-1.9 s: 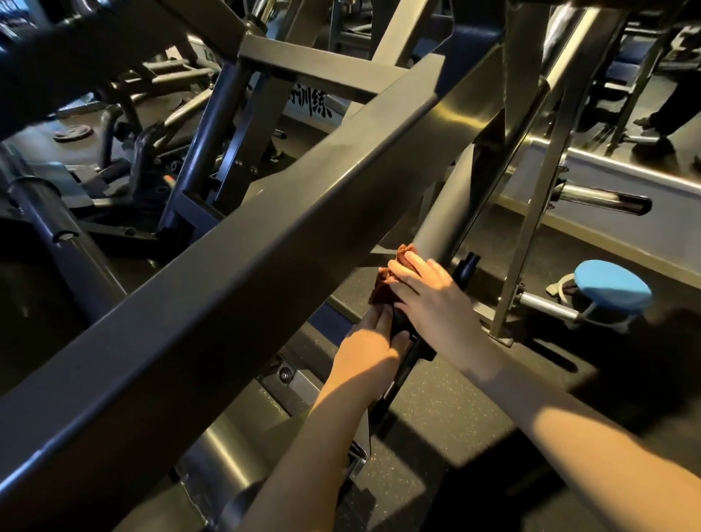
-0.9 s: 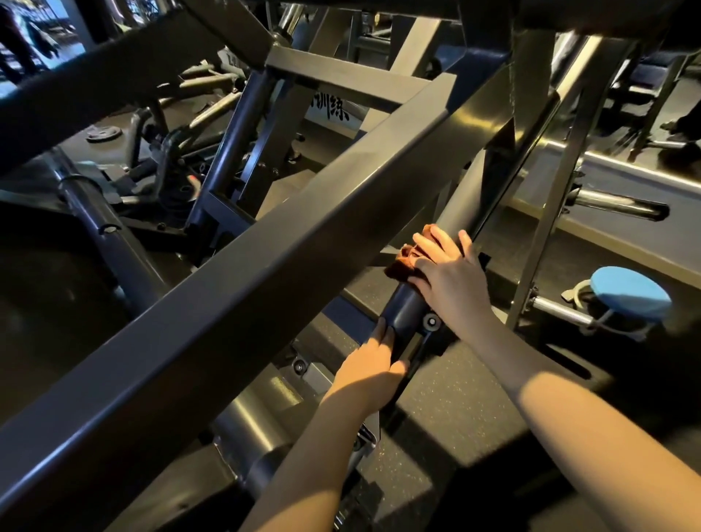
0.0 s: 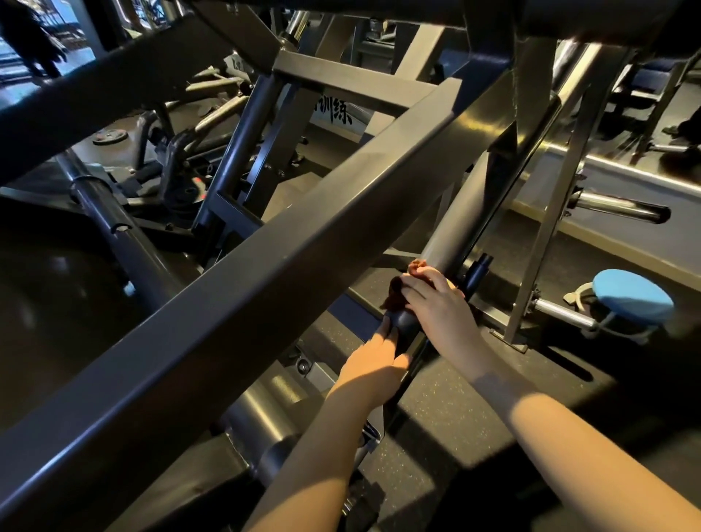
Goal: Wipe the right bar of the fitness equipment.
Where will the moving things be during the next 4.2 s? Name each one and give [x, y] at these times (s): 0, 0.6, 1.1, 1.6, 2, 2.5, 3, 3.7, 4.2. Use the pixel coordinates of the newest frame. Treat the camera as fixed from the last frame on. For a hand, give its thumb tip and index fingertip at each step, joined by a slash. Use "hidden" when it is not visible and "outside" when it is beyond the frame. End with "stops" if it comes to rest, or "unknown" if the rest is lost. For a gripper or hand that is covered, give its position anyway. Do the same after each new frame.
dark red cleaning cloth: [405, 284] [440, 470] outside outside outside outside outside outside outside
left hand: [407, 352]/[397, 320] [387, 456]/[391, 424] [346, 498]/[361, 435] [348, 498]/[366, 436] [348, 494]/[366, 434] [349, 495]/[367, 435] [350, 495]/[366, 436] [356, 508]/[358, 440] [352, 523]/[356, 445]
right hand: [421, 317]/[409, 294] [432, 444]/[416, 433] outside outside outside outside outside outside outside

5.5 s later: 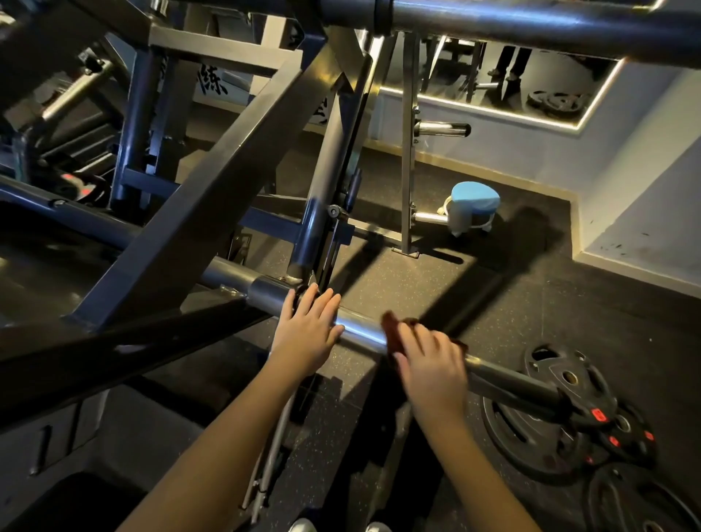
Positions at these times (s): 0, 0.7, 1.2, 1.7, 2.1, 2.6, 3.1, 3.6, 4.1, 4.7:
dark red cleaning cloth: [403, 332] [417, 334] [457, 353] [469, 359] [492, 373] [509, 377] [470, 357] [439, 347] [422, 340] [326, 333]
left hand: [342, 321]/[339, 288] [343, 320]/[340, 289] [397, 349]/[395, 312] [400, 352]/[392, 315] [401, 350]/[392, 316] [393, 345]/[391, 313] [393, 345]/[392, 314] [397, 349]/[390, 314] [391, 344]/[391, 314] [304, 362]/[299, 324]
right hand: [398, 362]/[408, 330] [393, 359]/[406, 323] [436, 380]/[445, 339] [449, 391]/[452, 344] [479, 408]/[478, 358] [496, 414]/[495, 365] [453, 391]/[459, 348] [430, 378]/[434, 336] [415, 363]/[421, 325] [339, 344]/[329, 313]

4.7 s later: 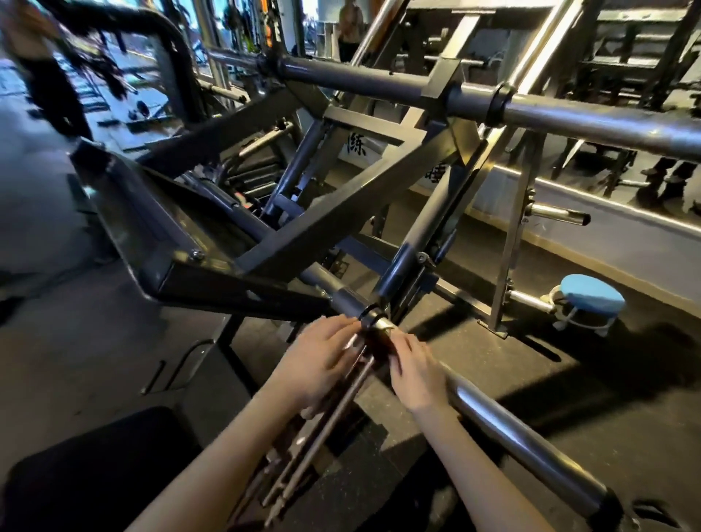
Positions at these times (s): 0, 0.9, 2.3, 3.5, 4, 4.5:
dark red cleaning cloth: [382, 341] [254, 307] [275, 306] [268, 324] [275, 320] [267, 319]
left hand: [358, 345]/[364, 319] [198, 277]/[205, 243] [194, 271]/[200, 242] stops
right hand: [390, 355]/[390, 326] [251, 309]/[256, 291] [275, 304]/[280, 293] [279, 302]/[281, 297] [281, 302]/[284, 296] [271, 306]/[272, 295]

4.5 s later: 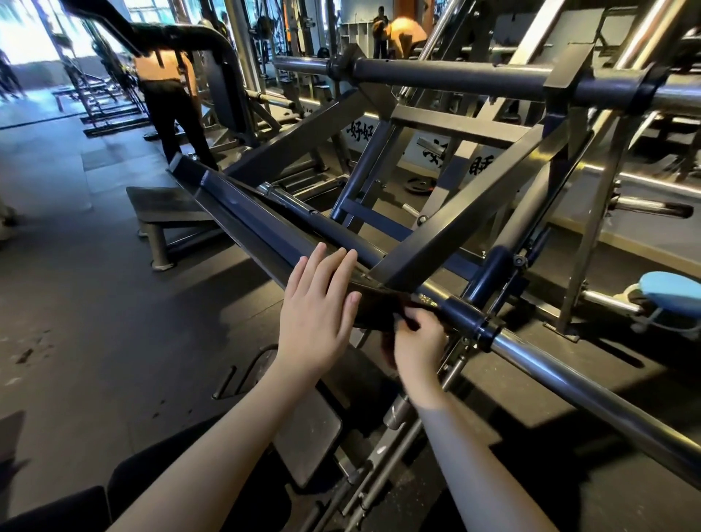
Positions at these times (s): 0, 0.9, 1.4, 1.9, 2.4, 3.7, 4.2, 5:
dark red cleaning cloth: [394, 333] [365, 343] [373, 336] [342, 237] [256, 212] [223, 190] [221, 189] [240, 199]
left hand: [354, 283]/[350, 252] [355, 284]/[349, 253] [354, 285]/[345, 249] [275, 270]/[272, 243] [209, 203]/[197, 195] [198, 202]/[199, 191] stops
right hand: [399, 319]/[397, 307] [377, 320]/[375, 311] [383, 316]/[383, 310] [325, 206]/[327, 197] [232, 192]/[236, 185] [221, 205]/[217, 195] [222, 201]/[216, 195] [249, 219]/[241, 210]

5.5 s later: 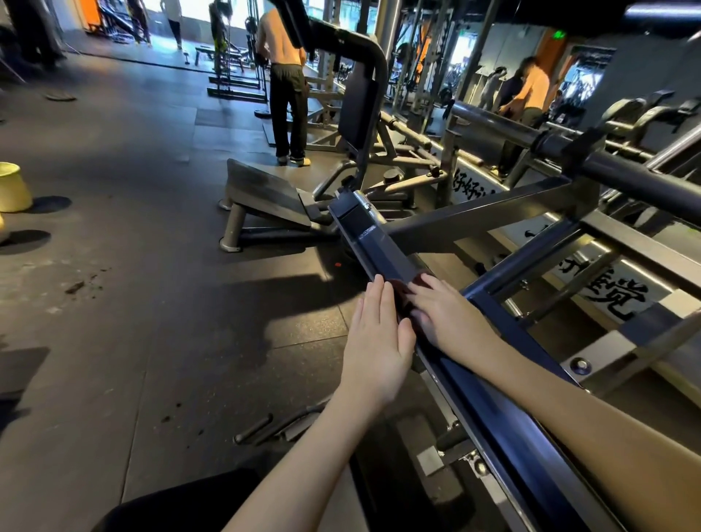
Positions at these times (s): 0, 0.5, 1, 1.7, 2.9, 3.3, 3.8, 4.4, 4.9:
dark red cleaning cloth: [410, 290] [398, 267] [389, 254] [366, 235] [411, 273] [431, 303] [460, 349] [479, 382] [492, 400]
right hand: [411, 309]/[402, 291] [401, 288]/[389, 268] [386, 266]/[381, 253] [369, 243]/[366, 237] [406, 296]/[396, 277] [431, 326]/[414, 299] [461, 382]/[444, 348] [491, 415]/[468, 374] [507, 441]/[480, 390]

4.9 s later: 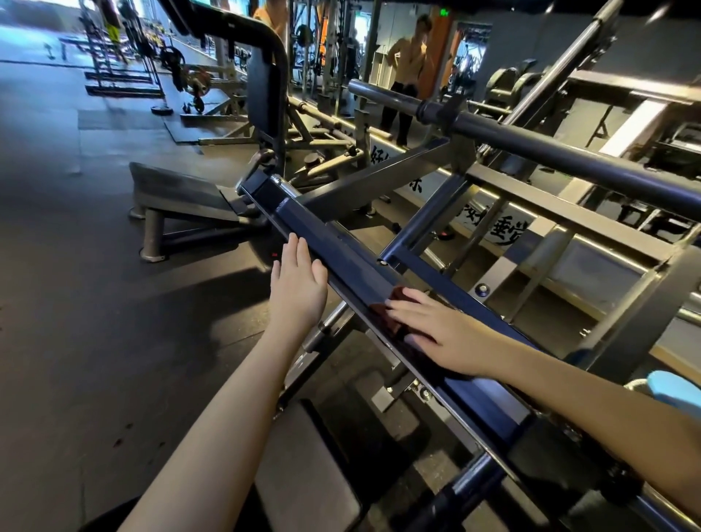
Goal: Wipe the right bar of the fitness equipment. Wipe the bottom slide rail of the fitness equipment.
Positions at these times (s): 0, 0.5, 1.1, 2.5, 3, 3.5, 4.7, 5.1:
dark red cleaning cloth: [392, 307] [406, 316] [423, 332] outside outside outside [436, 515] [429, 527]
left hand: [313, 255]/[301, 235] [316, 255]/[303, 236] [321, 277]/[311, 256] outside outside outside [425, 524]/[432, 522] unknown
right hand: [406, 332]/[383, 302] [419, 345]/[391, 309] [416, 319]/[401, 293] outside outside outside [432, 527]/[444, 507] [431, 529]/[441, 510]

